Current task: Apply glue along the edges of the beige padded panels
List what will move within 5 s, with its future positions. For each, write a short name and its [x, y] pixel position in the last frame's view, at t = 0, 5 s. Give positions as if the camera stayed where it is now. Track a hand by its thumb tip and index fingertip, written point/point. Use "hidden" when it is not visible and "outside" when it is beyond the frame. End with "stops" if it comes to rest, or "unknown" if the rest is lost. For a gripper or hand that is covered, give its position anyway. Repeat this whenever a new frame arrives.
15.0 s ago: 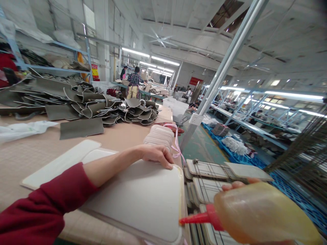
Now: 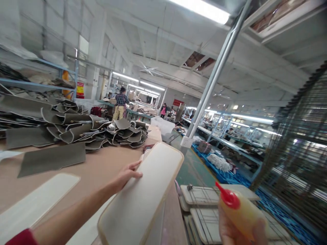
beige padded panel: [142, 197] [167, 219]
left hand: [144, 176]/[143, 161] [165, 202]/[166, 187]

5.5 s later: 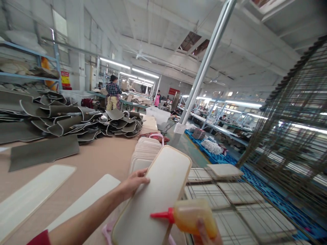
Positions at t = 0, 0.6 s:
glue squeeze bottle with red nozzle: [192, 216] [204, 183]
right hand: [203, 209]/[206, 205] [202, 191]/[214, 185]

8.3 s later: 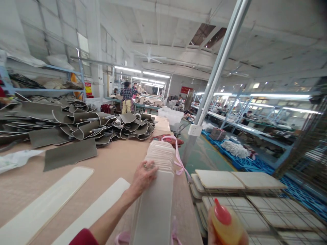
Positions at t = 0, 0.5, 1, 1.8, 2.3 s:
glue squeeze bottle with red nozzle: hidden [230, 225] [231, 220] [269, 237] [272, 240]
beige padded panel: [154, 210] [158, 215] [170, 231] [139, 241] outside
left hand: [153, 176]/[158, 169] [152, 181]/[159, 178] [161, 209]/[165, 204] [191, 240]/[179, 234] outside/[176, 244]

